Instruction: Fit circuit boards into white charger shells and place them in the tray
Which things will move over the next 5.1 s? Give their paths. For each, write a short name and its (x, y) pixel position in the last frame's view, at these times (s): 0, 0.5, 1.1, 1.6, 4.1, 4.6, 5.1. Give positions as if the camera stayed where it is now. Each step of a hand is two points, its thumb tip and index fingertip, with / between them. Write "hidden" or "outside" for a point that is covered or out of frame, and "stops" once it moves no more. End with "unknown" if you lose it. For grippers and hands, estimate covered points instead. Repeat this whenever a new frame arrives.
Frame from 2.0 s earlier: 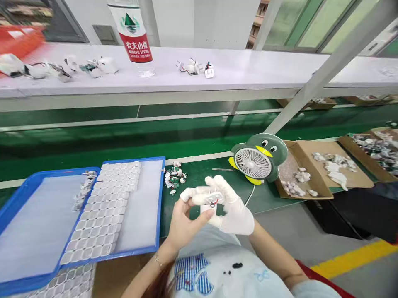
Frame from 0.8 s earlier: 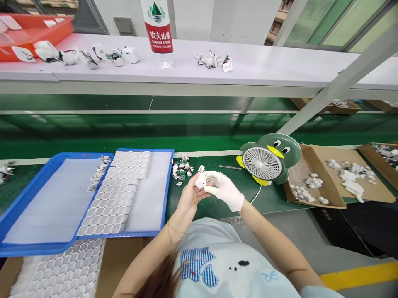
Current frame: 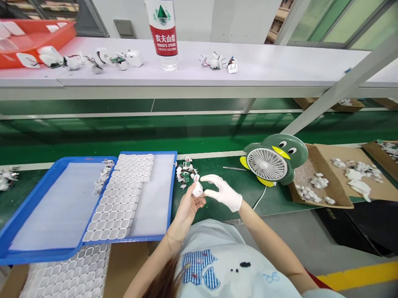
white charger shell with wired plug: (197, 190) (175, 203) (186, 182) (203, 185) (80, 213) (91, 198) (91, 198)
black tweezers: hidden (200, 187) (226, 165) (260, 239) hidden (218, 192) (218, 192)
left hand: (196, 183)/(201, 187) (173, 200)/(177, 201) (182, 180)/(187, 175) (199, 185)/(205, 178) (83, 204)/(80, 205) unknown
right hand: (205, 188)/(202, 179) (196, 187)/(196, 181) (230, 165)/(224, 161) (239, 214)/(232, 210) unknown

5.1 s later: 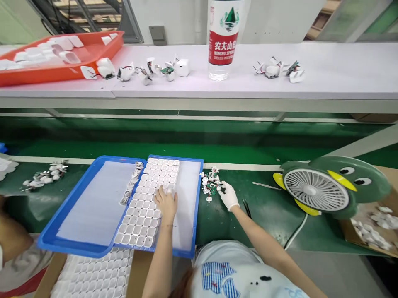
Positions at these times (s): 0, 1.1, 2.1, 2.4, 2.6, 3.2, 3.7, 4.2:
white charger shell: (169, 189) (230, 217) (274, 241) (273, 247) (272, 251) (274, 237) (275, 238) (290, 238)
circuit board with wired plug: hidden (273, 206) (301, 218) (288, 224) (286, 230) (314, 250) (317, 251) hidden
left hand: (177, 193)/(174, 190) (237, 220)/(229, 206) (281, 255)/(274, 225) (277, 261)/(270, 226) (282, 268)/(272, 230) (277, 249)/(276, 222) (278, 247)/(278, 222) (282, 243)/(283, 224)

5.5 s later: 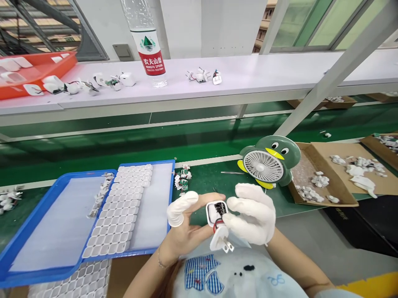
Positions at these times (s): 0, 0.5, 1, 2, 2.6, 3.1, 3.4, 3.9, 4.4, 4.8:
white charger shell: (216, 213) (211, 216) (212, 216) (147, 200) (70, 241) (79, 234) (92, 219) stops
circuit board with wired plug: (219, 211) (216, 220) (217, 220) (142, 196) hidden hidden hidden hidden hidden hidden
white charger shell: hidden hidden hidden hidden hidden hidden hidden (135, 186) (168, 189) (186, 197)
circuit board with wired plug: hidden hidden hidden hidden hidden hidden hidden (188, 188) (208, 183) (213, 181)
left hand: (219, 227)/(218, 201) (208, 222)/(217, 204) (209, 223)/(217, 201) (145, 197)/(151, 197) (69, 229)/(72, 229) (82, 222)/(78, 223) (118, 217)/(110, 213) (147, 191)/(148, 189) (172, 191)/(165, 182) (190, 202)/(185, 186)
right hand: (223, 213)/(222, 225) (217, 206)/(210, 197) unknown

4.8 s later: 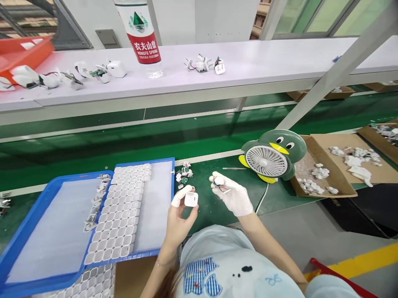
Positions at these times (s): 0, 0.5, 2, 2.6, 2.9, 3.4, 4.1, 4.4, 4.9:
white charger shell: (192, 199) (203, 206) (205, 220) (206, 219) (209, 217) (209, 217) (216, 221) (216, 221) (214, 234)
circuit board with wired plug: (219, 180) (230, 188) (217, 216) (216, 213) (217, 212) (216, 212) (213, 207) (214, 210) (221, 229)
left hand: (196, 205)/(190, 188) (206, 211)/(200, 194) (208, 224)/(205, 208) (208, 223)/(205, 208) (211, 222)/(207, 207) (209, 222)/(207, 209) (216, 215)/(208, 215) (221, 222)/(207, 205) (220, 235)/(219, 212)
right hand: (223, 181)/(216, 174) (229, 191)/(225, 177) (220, 220)/(211, 206) (224, 217)/(211, 204) (226, 216)/(212, 198) (239, 222)/(231, 193) (215, 219)/(216, 208) (218, 218)/(218, 219) (223, 229)/(216, 234)

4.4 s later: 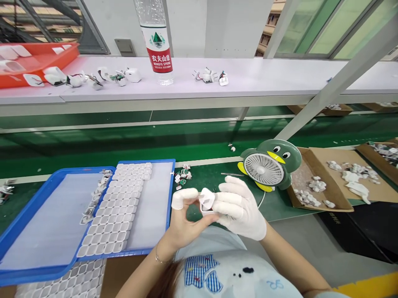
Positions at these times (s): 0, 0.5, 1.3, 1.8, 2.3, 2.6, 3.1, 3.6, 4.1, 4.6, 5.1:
white charger shell: (209, 209) (207, 214) (206, 212) (179, 197) (152, 206) (46, 252) (74, 241) (79, 233) (80, 226) stops
circuit board with wired plug: (208, 204) (213, 218) (206, 205) (174, 190) (146, 202) hidden hidden hidden hidden hidden hidden
white charger shell: hidden hidden hidden hidden hidden hidden hidden hidden hidden (139, 171) (169, 179)
circuit board with wired plug: hidden hidden hidden hidden hidden hidden hidden hidden (185, 199) (199, 197) (223, 194)
left hand: (215, 216)/(202, 198) (212, 226)/(212, 203) (213, 211)/(208, 211) (177, 185)/(182, 194) (148, 196)/(152, 200) (64, 237)/(62, 238) (82, 234)/(80, 235) (81, 230)/(76, 232) (136, 214)/(134, 208) (149, 177)/(150, 175) (172, 182)/(168, 175)
right hand: (212, 211)/(212, 212) (215, 219)/(208, 218) (208, 213)/(205, 203) (207, 212)/(207, 191) (203, 208)/(204, 196) (198, 209)/(201, 201) (191, 213)/(193, 205) (189, 205)/(183, 195) (182, 200)/(181, 196) unknown

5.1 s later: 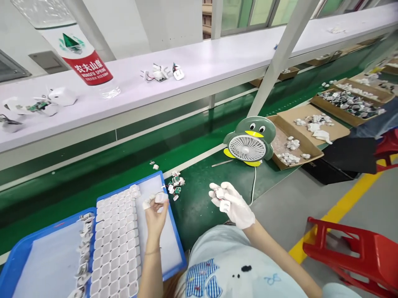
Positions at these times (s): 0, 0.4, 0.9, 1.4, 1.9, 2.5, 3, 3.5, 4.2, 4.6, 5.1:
white charger shell: (161, 198) (205, 207) (206, 208) (205, 214) (204, 211) (203, 214) (202, 214) (207, 212) (218, 219) (219, 220) (218, 228)
circuit board with wired plug: (220, 194) (229, 189) (229, 188) (220, 196) (215, 194) (217, 205) (210, 209) (215, 207) (214, 213) (218, 219) (224, 230)
left hand: (166, 200)/(159, 194) (209, 212)/(199, 193) (214, 213)/(199, 201) (214, 217)/(200, 203) (212, 214)/(200, 201) (208, 218)/(198, 201) (206, 218)/(200, 202) (212, 218)/(207, 205) (215, 217)/(207, 215) (223, 229)/(218, 222) (216, 235)/(208, 213)
right hand: (222, 193)/(223, 189) (230, 184)/(229, 185) (226, 194)/(223, 181) (222, 205)/(211, 188) (219, 201)/(210, 189) (220, 209)/(211, 201) (212, 210)/(202, 220) (218, 211)/(203, 201) (216, 219)/(213, 210) (219, 227)/(218, 223) (220, 225)/(209, 221)

